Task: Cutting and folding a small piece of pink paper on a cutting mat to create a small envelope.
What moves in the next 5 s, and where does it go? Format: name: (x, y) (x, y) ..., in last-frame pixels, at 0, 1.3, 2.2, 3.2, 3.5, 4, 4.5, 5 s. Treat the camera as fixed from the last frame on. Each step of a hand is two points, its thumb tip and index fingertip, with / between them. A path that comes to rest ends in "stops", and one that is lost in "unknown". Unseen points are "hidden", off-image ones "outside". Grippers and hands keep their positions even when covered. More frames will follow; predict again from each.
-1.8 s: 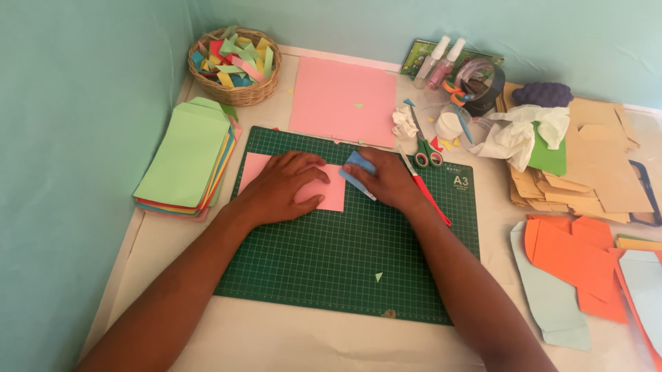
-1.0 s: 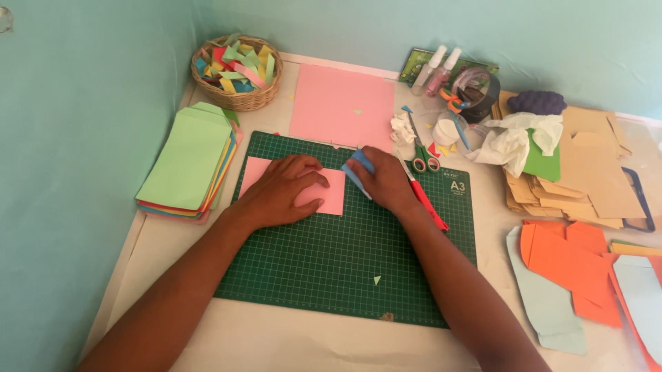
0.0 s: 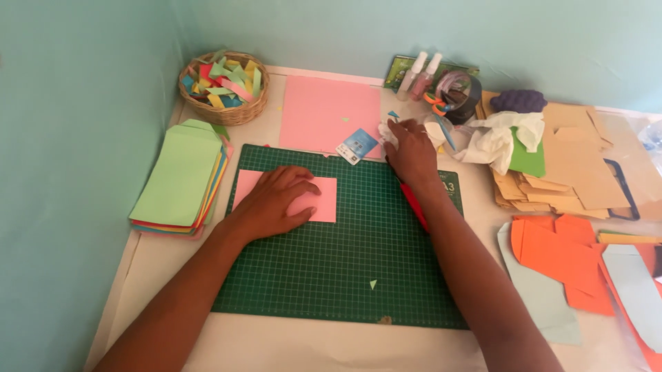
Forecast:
small pink paper envelope: (287, 196) (285, 197) (285, 197) (285, 198) (302, 190) (316, 195) (324, 213) (324, 216)
small crumpled white tissue: (389, 131) (335, 234) (340, 233) (379, 113) stops
left hand: (310, 214)/(314, 196) (311, 215)/(313, 194) (312, 214)/(313, 196) (310, 214)/(315, 196) (315, 214)/(328, 207) (295, 189)/(294, 173) (308, 203)/(313, 178) (313, 206)/(318, 177)
right hand: (387, 144)/(390, 122) (341, 246)/(335, 245) (345, 238)/(339, 241) (393, 126)/(393, 119) (372, 146)/(370, 140) (356, 193)/(341, 196) (341, 194)/(336, 169) (346, 198)/(338, 162)

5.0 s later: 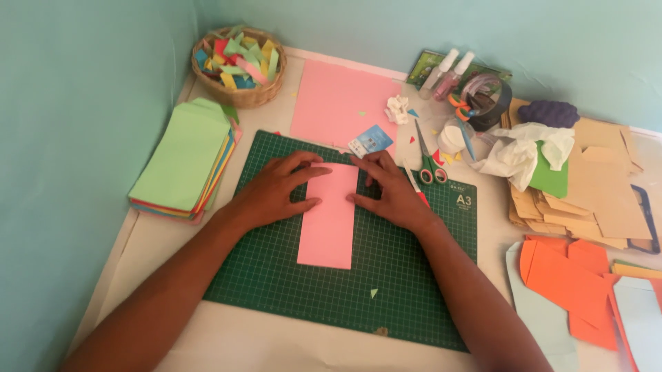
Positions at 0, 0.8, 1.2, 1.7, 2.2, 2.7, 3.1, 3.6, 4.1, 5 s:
small pink paper envelope: (328, 214) (332, 216) (333, 217) (333, 217) (334, 221) (332, 225) (332, 225) (331, 227) (339, 220) (334, 224)
left hand: (318, 202)/(326, 172) (308, 193)/(319, 165) (312, 192)/(321, 163) (312, 182)/(321, 164) (314, 181)/(322, 171) (313, 182)/(316, 179) (316, 184)/(315, 184) (318, 188)/(319, 182) (322, 181)/(332, 172) (326, 185)/(335, 177)
right hand: (353, 197)/(349, 159) (349, 194)/(350, 166) (351, 196)/(348, 167) (354, 192)/(351, 168) (357, 188)/(352, 176) (359, 190)/(355, 189) (367, 194)/(360, 197) (349, 195)/(347, 186) (348, 189)/(348, 179) (347, 187)/(343, 182)

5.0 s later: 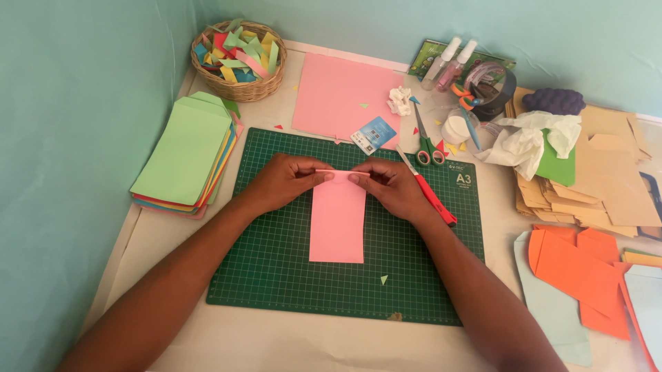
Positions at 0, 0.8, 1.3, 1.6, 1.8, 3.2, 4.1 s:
left hand: (329, 177)/(338, 168) (328, 172)/(337, 173) (330, 182)/(337, 171) (331, 179)/(338, 172) (328, 180)/(339, 174) (324, 182)/(331, 181) (325, 176)/(333, 168)
right hand: (351, 178)/(347, 174) (350, 180)/(346, 177) (350, 180)/(346, 177) (347, 183)/(344, 177) (347, 181)/(344, 175) (362, 187)/(363, 188) (355, 178)/(356, 184)

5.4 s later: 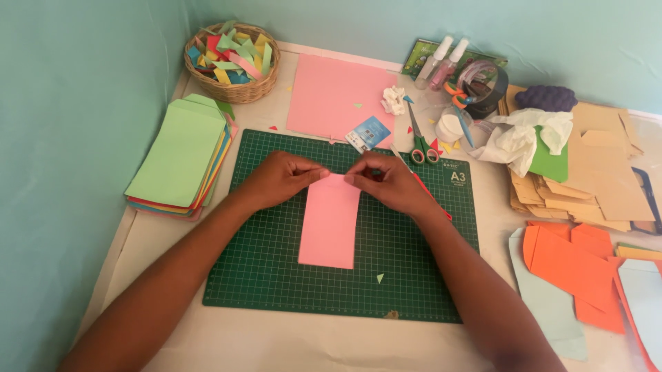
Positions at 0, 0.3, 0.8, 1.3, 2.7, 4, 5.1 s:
small pink paper envelope: (329, 220) (314, 206) (305, 202) (298, 194) stops
blue plastic card: (367, 134) (367, 134) (367, 134) (367, 134) (368, 162) (369, 172) (366, 174)
left hand: (323, 173)/(331, 168) (322, 190)/(330, 173) (331, 206)/(328, 182) (332, 215)/(324, 179) stops
right hand: (349, 178)/(348, 175) (352, 189)/(353, 183) (349, 199)/(355, 192) (367, 165)/(362, 151) (363, 178)/(364, 164) (371, 188)/(363, 163) (368, 186)/(367, 162)

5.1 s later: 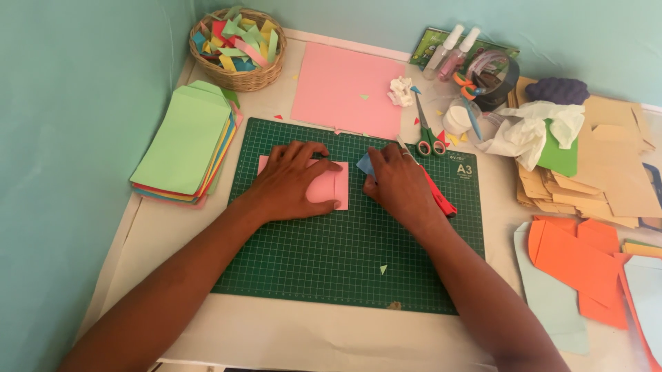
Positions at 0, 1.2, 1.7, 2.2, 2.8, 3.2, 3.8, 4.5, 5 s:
blue plastic card: (371, 165) (366, 197) (363, 178) (368, 147) (364, 146) (365, 197) stops
right hand: (373, 177)/(372, 153) (358, 206)/(360, 190) (355, 191)/(358, 172) (355, 153)/(363, 136) (353, 156)/(356, 136) (354, 205)/(356, 189) (357, 199)/(358, 187) (358, 205)/(355, 189) (357, 211)/(352, 189)

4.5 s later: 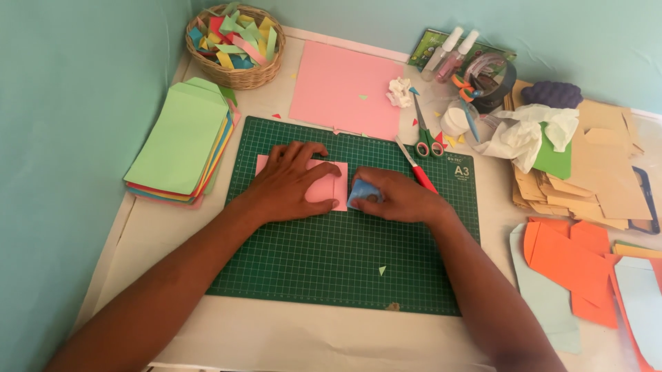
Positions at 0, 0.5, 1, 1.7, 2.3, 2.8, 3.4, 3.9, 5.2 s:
blue plastic card: (366, 194) (365, 199) (364, 196) (361, 177) (357, 154) (364, 173) (369, 195) (366, 197) (367, 166)
right hand: (357, 207)/(354, 190) (356, 212)/(351, 191) (355, 206)/(345, 183) (355, 185)/(343, 160) (352, 160)/(343, 139) (355, 170)/(356, 166) (356, 200)/(354, 193) (353, 205)/(346, 196) (357, 165)/(368, 165)

